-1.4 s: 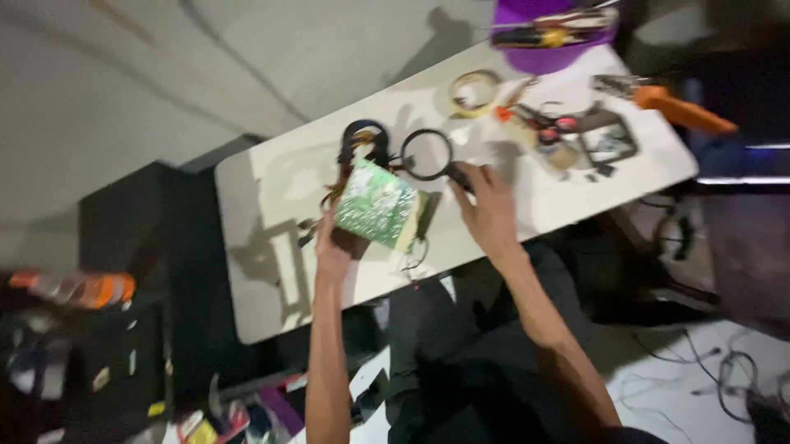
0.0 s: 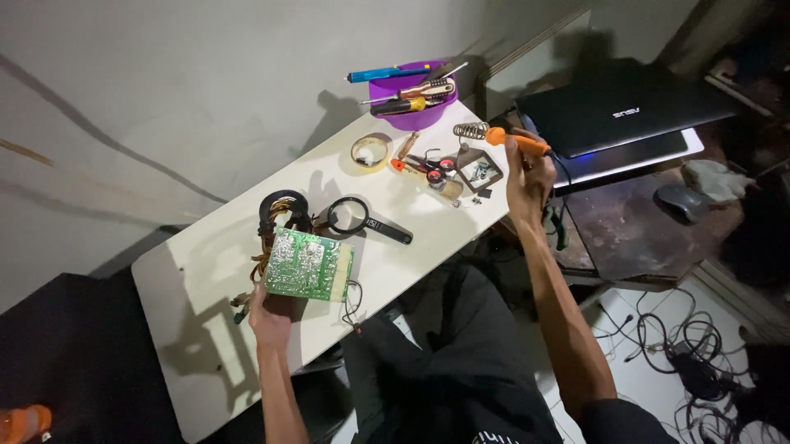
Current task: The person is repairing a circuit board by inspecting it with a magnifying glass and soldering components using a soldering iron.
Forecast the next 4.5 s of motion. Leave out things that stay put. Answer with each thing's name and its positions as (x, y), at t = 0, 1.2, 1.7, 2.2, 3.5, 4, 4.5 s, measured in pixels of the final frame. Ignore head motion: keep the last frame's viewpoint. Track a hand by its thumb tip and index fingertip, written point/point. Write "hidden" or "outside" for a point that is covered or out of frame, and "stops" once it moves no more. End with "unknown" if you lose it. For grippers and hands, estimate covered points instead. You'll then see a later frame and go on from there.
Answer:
orange soldering iron: (506, 138) (375, 239) (380, 237) (370, 244) (361, 247) stops
left hand: (260, 284)/(276, 263) (275, 288)/(277, 270) stops
right hand: (508, 139)/(514, 130) (382, 234)/(379, 231) (390, 231)/(384, 230) (378, 238)/(375, 238) (369, 243)/(362, 241) stops

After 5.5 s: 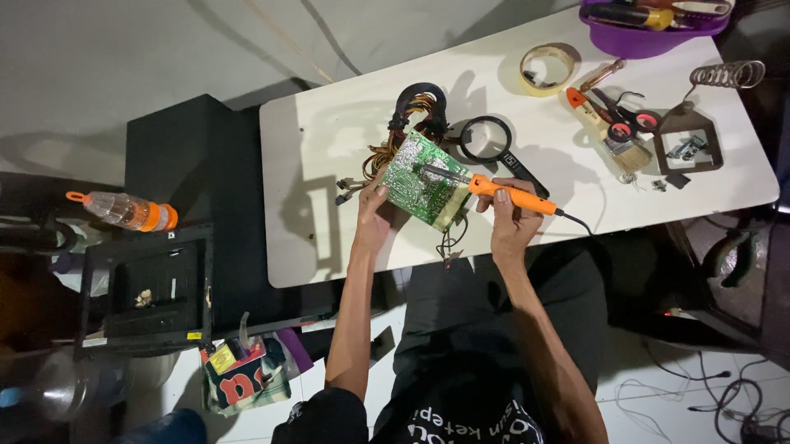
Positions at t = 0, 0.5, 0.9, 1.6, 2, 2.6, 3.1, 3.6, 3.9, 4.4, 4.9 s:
right hand: (503, 189)/(498, 182) (502, 188)/(497, 183) (503, 189)/(497, 181) (502, 190)/(495, 183) (502, 192)/(497, 184) (501, 192)/(496, 184) (496, 196)/(494, 188) (499, 196)/(495, 188) (496, 197)/(494, 189) (492, 204)/(491, 193) (497, 200)/(495, 192)

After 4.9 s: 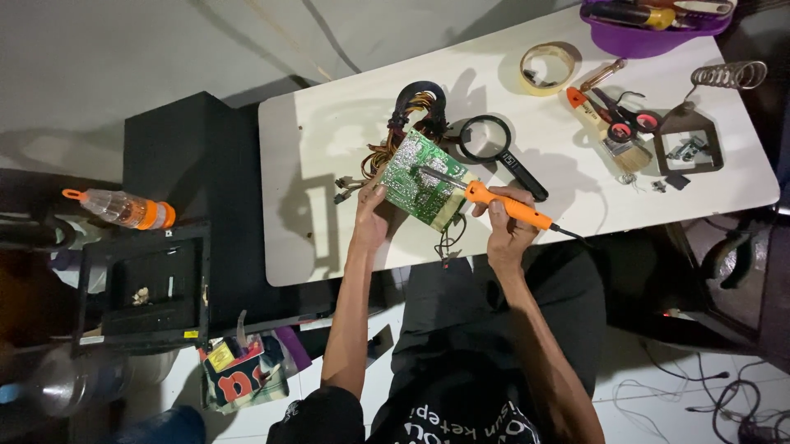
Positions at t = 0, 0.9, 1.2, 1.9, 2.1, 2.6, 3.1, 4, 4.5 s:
orange soldering iron: (485, 196) (488, 195) (488, 196) (484, 195) (484, 195) (484, 194) (502, 189) (503, 201) (510, 216)
right hand: (497, 200)/(495, 192) (497, 199)/(494, 190) (499, 199)/(496, 192) (496, 198)/(492, 190) (494, 196)/(492, 189) (495, 197)/(493, 190) (518, 196)/(515, 185) (487, 215)/(492, 209) (492, 227)/(490, 226)

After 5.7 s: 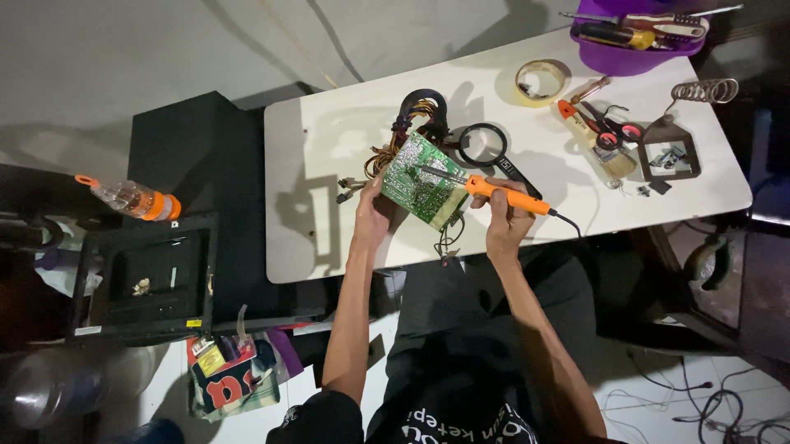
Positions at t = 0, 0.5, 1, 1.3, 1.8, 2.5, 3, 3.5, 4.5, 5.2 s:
orange soldering iron: (486, 189) (486, 189) (486, 188) (485, 187) (504, 193) (509, 199) (487, 191) (474, 186) (599, 221) (685, 285)
left hand: (376, 184)/(388, 171) (371, 185)/(386, 168) (375, 183)/(390, 168) (373, 184)/(389, 168) (373, 183)/(390, 169) (373, 185)/(384, 169) (381, 169)/(384, 156) (389, 159)/(383, 141) (450, 145)/(417, 109) (612, 194)/(621, 182)
right hand: (501, 189)/(491, 181) (500, 189)/(490, 181) (499, 188)/(490, 180) (497, 187)/(487, 181) (518, 198)/(510, 186) (488, 213)/(494, 208) (452, 219)/(476, 195) (431, 229)/(462, 188) (577, 233)/(585, 218) (656, 287)/(670, 279)

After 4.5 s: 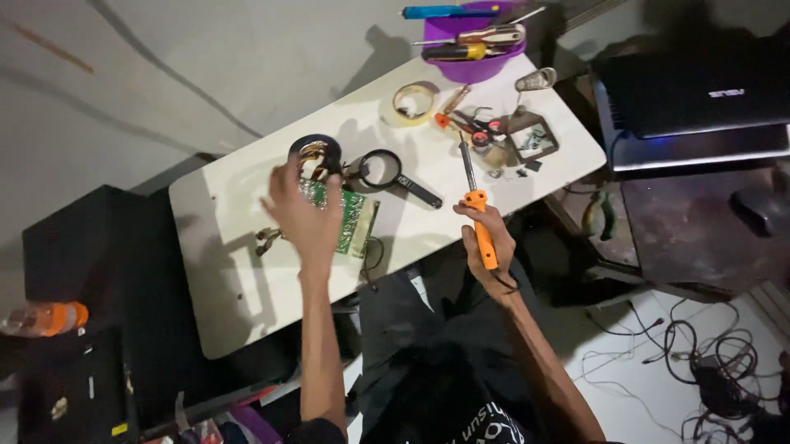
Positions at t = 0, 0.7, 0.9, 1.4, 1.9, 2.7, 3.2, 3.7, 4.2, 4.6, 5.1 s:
orange soldering iron: (478, 210) (566, 243) (566, 242) (555, 206) (473, 213) (405, 217) (402, 221) (385, 235) (385, 222) (410, 183) (404, 179)
small coil of solder wire: (495, 174) (502, 176) (504, 177) (498, 194) (442, 231) (371, 242) (363, 243) (356, 253) (323, 270) (270, 228) (268, 207)
left hand: (337, 179)/(297, 155) (499, 181)/(504, 169) (502, 181)/(503, 175) (497, 199)/(501, 196) (436, 234)/(441, 229) (369, 246)/(364, 231) (352, 244)/(357, 243) (351, 254)/(355, 255) (318, 260)/(321, 261) (266, 229)/(263, 229) (263, 205)/(271, 211)
right hand: (465, 225)/(465, 211) (544, 252)/(553, 242) (556, 258)/(559, 247) (523, 211)/(544, 201) (444, 220)/(461, 216) (393, 234)/(399, 226) (386, 235)/(390, 230) (376, 249)/(379, 233) (375, 231)/(387, 225) (412, 191)/(410, 167) (415, 175)/(399, 171)

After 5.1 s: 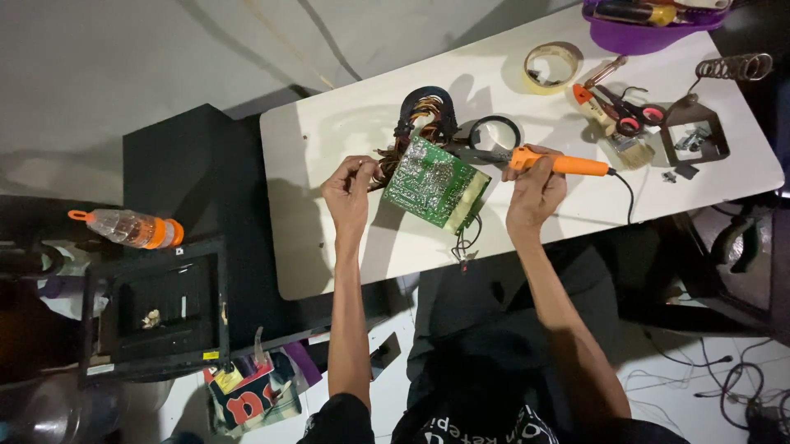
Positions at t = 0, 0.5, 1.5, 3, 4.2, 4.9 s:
orange soldering iron: (533, 160) (521, 168) (564, 161) (565, 143) (510, 195) (541, 164)
black magnifying glass: (504, 147) (504, 147) (504, 147) (512, 135) (432, 197) (464, 159)
left hand: (374, 160)/(380, 168) (355, 171)/(368, 179) (345, 205)/(355, 210) (332, 197)/(345, 207) (336, 196)/(347, 195) (332, 188)/(345, 195)
right hand: (551, 158)/(529, 149) (535, 173)/(526, 161) (556, 166)/(571, 147) (529, 161)/(542, 145) (468, 213)/(473, 194) (481, 182)/(513, 178)

